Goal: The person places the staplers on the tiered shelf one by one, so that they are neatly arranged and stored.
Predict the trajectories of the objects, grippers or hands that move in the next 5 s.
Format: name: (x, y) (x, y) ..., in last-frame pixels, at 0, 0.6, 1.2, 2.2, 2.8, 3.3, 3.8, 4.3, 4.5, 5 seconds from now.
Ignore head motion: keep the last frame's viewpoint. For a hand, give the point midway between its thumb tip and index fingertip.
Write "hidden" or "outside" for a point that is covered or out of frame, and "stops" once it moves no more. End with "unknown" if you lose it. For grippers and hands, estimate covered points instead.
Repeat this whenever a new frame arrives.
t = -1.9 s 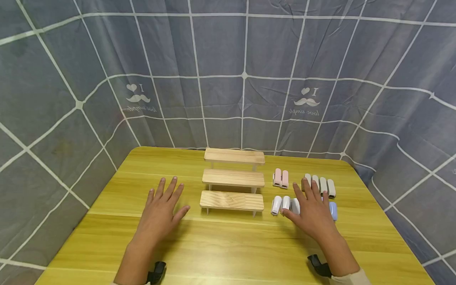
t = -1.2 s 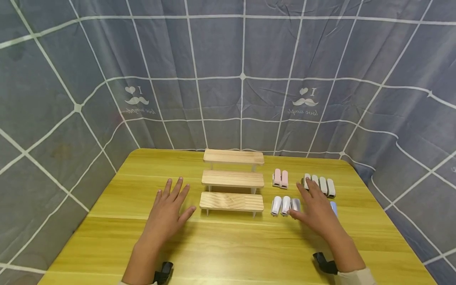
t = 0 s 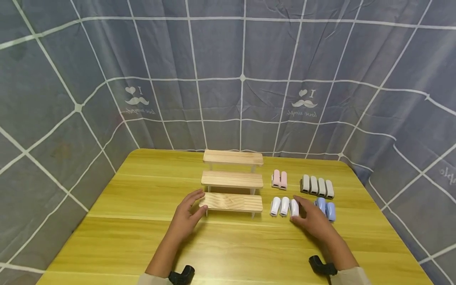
white mini stapler: (294, 207) (295, 206) (296, 200) (262, 184) (247, 175) (238, 167) (228, 159) (220, 152) (216, 151) (212, 151)
right hand: (291, 207) (291, 206) (293, 201) (259, 185) (243, 176) (233, 168) (224, 159) (215, 152) (212, 151) (208, 151)

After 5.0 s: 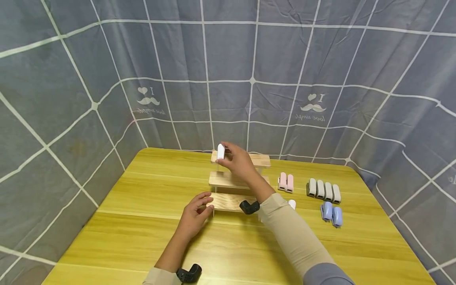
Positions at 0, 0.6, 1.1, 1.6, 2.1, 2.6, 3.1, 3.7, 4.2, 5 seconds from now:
right hand: (217, 152) (216, 152) (217, 151) (229, 155) (254, 175) (280, 195) (290, 203) (289, 207) stops

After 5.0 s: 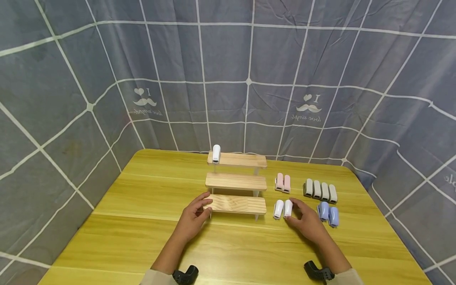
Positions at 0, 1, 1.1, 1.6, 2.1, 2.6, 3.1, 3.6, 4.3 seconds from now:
white mini stapler: (288, 208) (287, 199) (286, 198) (282, 192) (276, 187) (265, 183) (252, 177) (246, 169) (238, 159)
right hand: (286, 208) (285, 199) (285, 198) (280, 192) (274, 186) (263, 183) (251, 177) (245, 169) (235, 159)

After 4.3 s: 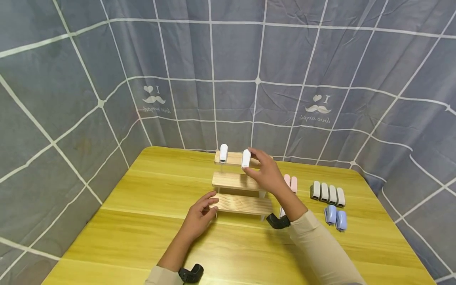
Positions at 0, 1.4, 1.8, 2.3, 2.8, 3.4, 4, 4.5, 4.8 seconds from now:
white mini stapler: (246, 159) (233, 152) stops
right hand: (243, 159) (230, 152) (230, 153) (231, 154) (245, 160) (272, 187) (284, 204) (284, 208) (284, 209)

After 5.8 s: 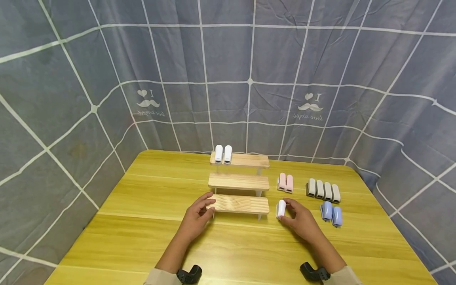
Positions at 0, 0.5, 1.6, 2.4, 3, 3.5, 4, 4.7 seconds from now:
white mini stapler: (281, 208) (281, 208) (282, 205) (277, 205) (276, 204) (266, 197) (254, 185) (244, 161)
right hand: (279, 209) (279, 209) (278, 206) (275, 206) (274, 204) (263, 197) (251, 184) (241, 161)

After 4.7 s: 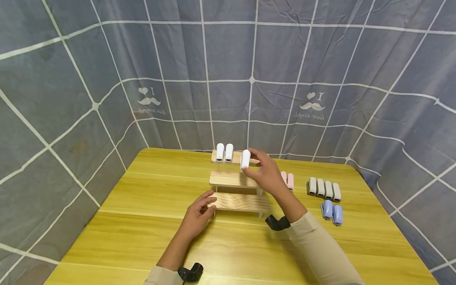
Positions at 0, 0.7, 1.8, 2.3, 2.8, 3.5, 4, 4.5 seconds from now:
white mini stapler: (245, 159) (240, 152) stops
right hand: (243, 159) (237, 152) (236, 152) (243, 154) (271, 169) (311, 203) (333, 211) (335, 213)

